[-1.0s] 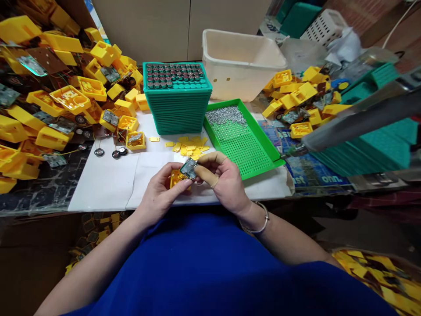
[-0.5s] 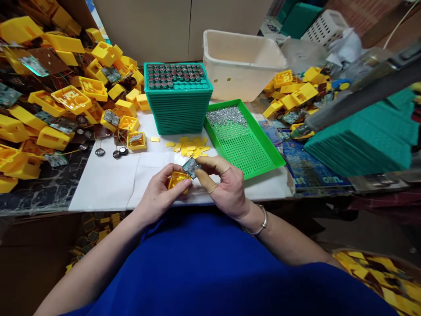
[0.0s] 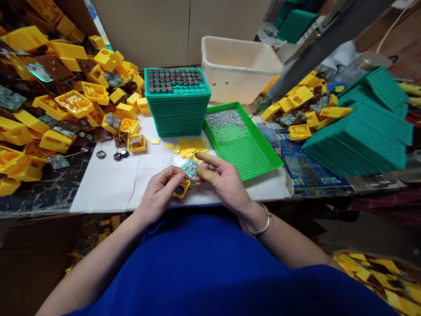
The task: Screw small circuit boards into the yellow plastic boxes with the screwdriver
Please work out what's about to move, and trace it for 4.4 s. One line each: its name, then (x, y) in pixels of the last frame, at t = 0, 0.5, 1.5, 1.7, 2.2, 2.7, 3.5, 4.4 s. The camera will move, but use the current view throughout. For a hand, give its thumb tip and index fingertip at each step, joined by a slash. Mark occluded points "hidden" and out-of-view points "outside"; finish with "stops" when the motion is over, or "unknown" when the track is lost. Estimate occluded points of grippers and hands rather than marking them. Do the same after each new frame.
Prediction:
yellow plastic box: (181, 188) (180, 173) (184, 181) (184, 180) (182, 179) (187, 180) (203, 176) (203, 175)
small circuit board: (191, 169) (188, 180) (184, 183) (183, 180) (181, 178) (187, 180) (203, 176) (203, 175)
gray electric screwdriver: (319, 48) (319, 48) (319, 48) (319, 48) (319, 48) (319, 48) (337, 39) (310, 43)
left hand: (188, 173)/(187, 182) (184, 171)/(182, 167) (185, 181)/(190, 170) (180, 177)/(187, 168) (182, 180)/(186, 166) (186, 181)/(190, 170) (202, 174)/(206, 166) (204, 172)/(207, 165)
right hand: (194, 169)/(193, 156) (197, 189)/(193, 189) (189, 181)/(179, 178) (185, 176)/(175, 172) (182, 175)/(182, 177) (243, 159)/(244, 143) (283, 103)/(272, 94) (272, 65)/(263, 66)

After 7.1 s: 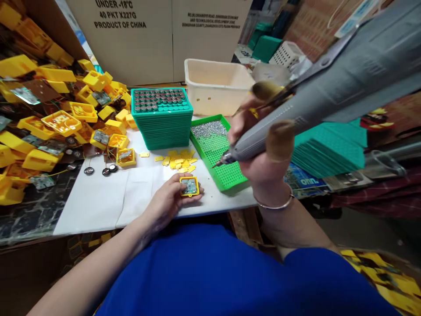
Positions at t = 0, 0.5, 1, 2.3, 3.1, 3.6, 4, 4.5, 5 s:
yellow plastic box: (189, 186) (177, 190) (173, 194) (168, 192) (161, 186) (139, 172) (121, 184) (147, 197) (153, 199)
gray electric screwdriver: (322, 101) (346, 68) stops
silver button battery: hidden hidden hidden hidden hidden (157, 187) (158, 186) (149, 194) hidden
left hand: (190, 185)/(190, 177) (178, 186)/(181, 179) (173, 192)/(174, 182) (170, 186)/(170, 180) (166, 196)/(162, 174) (143, 182)/(148, 164) (126, 191)/(121, 173) (158, 205)/(153, 182) (164, 206)/(159, 184)
right hand: (265, 125)/(248, 118) (154, 112)/(155, 118) unknown

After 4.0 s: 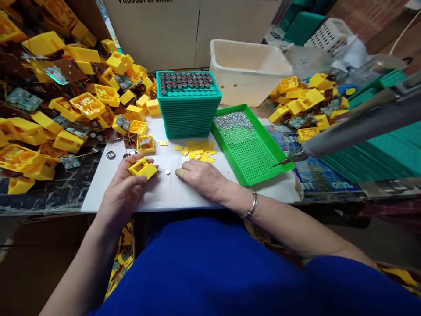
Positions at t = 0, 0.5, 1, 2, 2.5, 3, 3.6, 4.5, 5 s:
yellow plastic box: (143, 169) (168, 183) (173, 186) (165, 181) (173, 187) (170, 187) (182, 190) (196, 186) (206, 187)
small yellow battery cover: hidden hidden hidden hidden hidden hidden (194, 188) (200, 183) (208, 181)
silver button battery: (168, 172) hidden hidden (166, 183) hidden hidden hidden hidden hidden
silver button battery: (177, 174) (170, 181) hidden hidden hidden hidden hidden hidden hidden
left hand: (148, 176)/(143, 157) (178, 193)/(173, 169) (185, 194)/(180, 172) (174, 188)/(166, 171) (180, 190)/(182, 180) (173, 180)/(173, 177) (188, 185)/(190, 182) (197, 193)/(202, 184) (214, 185)/(211, 181)
right hand: (182, 174)/(182, 178) (173, 183)/(169, 184) (177, 184)/(172, 178) (170, 182)/(168, 183) (176, 184)/(184, 179) (175, 144)/(171, 147) (198, 194)/(198, 194) (192, 189)/(196, 181) (238, 176)/(235, 165)

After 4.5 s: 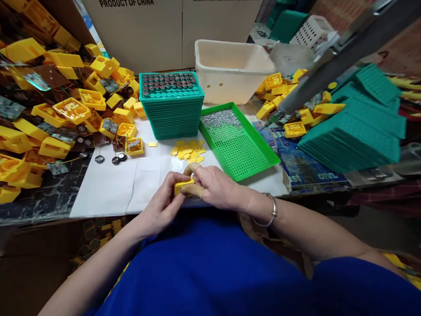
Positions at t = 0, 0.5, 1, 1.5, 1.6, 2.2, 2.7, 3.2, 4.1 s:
yellow plastic box: (184, 186) (191, 186) (199, 185) (201, 179) stops
gray electric screwdriver: (335, 63) (335, 63) (335, 63) (312, 45) (296, 48) (279, 60) (277, 64) (282, 58) (290, 79)
small yellow battery cover: (187, 183) (194, 180) (201, 178) (202, 174) (202, 173) stops
left hand: (184, 192)/(189, 183) (199, 184)/(198, 180) (211, 178)/(207, 178) (211, 174)/(208, 174) (210, 174)/(207, 174) (208, 173)/(206, 173) (205, 171)/(205, 170) stops
right hand: (179, 189)/(184, 181) (221, 174)/(221, 163) (292, 145)/(327, 112) (262, 82)/(247, 83) (244, 84)/(235, 77) (235, 90)/(233, 89) (234, 90)/(235, 89) (236, 88)/(236, 83) (205, 131)/(206, 128)

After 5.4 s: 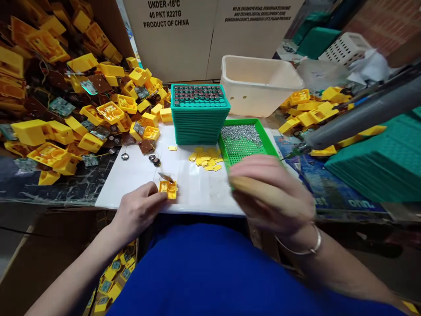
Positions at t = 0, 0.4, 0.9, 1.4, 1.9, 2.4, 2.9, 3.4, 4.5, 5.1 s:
yellow plastic box: (168, 190) (168, 197) (153, 200) (151, 197) (162, 167) (197, 184) (199, 181) (197, 189) (193, 176) (196, 174)
small circuit board: (166, 177) (168, 178) (166, 182) (167, 182) (177, 171) (198, 169) (208, 166) (208, 173) (210, 181) (202, 193)
round black buzzer: hidden hidden (179, 169) (183, 176) (187, 154) (202, 183) (199, 188) (196, 194) hidden (200, 178)
round black buzzer: (152, 158) (163, 156) (174, 154) (178, 155) stops
left hand: (166, 199)/(167, 200) (166, 208)/(165, 203) (151, 209)/(149, 208) (154, 205)/(150, 190) (165, 170)/(167, 169) (206, 195)/(196, 176) (209, 189)/(198, 173) (203, 194)/(198, 178) (205, 179)/(196, 170) (206, 179)/(197, 166)
right hand: (231, 192)/(224, 181) (157, 163)/(154, 167) (181, 155)/(175, 159) (185, 177)/(184, 179) (188, 154)/(185, 154) (204, 184)/(200, 182) (204, 184)/(201, 186) (208, 185)/(200, 171) (215, 191)/(202, 184) (210, 198)/(199, 196)

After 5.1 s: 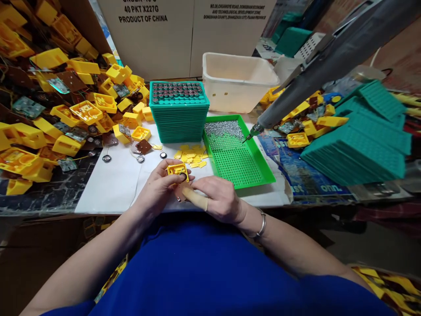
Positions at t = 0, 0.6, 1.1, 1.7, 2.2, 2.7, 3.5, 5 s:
gray electric screwdriver: (322, 75) (322, 75) (322, 75) (322, 75) (322, 75) (322, 75) (291, 74) hidden
yellow plastic box: (178, 173) (181, 175) (179, 179) (185, 181) (184, 181) (192, 183) (207, 179) (207, 180)
small circuit board: (182, 191) (189, 176) (185, 195) (183, 182) (184, 179) (192, 183) (207, 179) (207, 180)
left hand: (188, 177)/(180, 164) (185, 179)/(186, 166) (186, 183)/(183, 170) (180, 181)/(188, 168) (187, 185)/(191, 170) (191, 181)/(195, 172) (208, 176)/(210, 171) (208, 178)/(210, 173)
right hand: (192, 196)/(181, 195) (192, 176)/(191, 174) (194, 197)/(186, 194) (184, 181)/(179, 175) (185, 180)/(192, 179) (360, 131)/(321, 133) (250, 96)/(242, 117) unknown

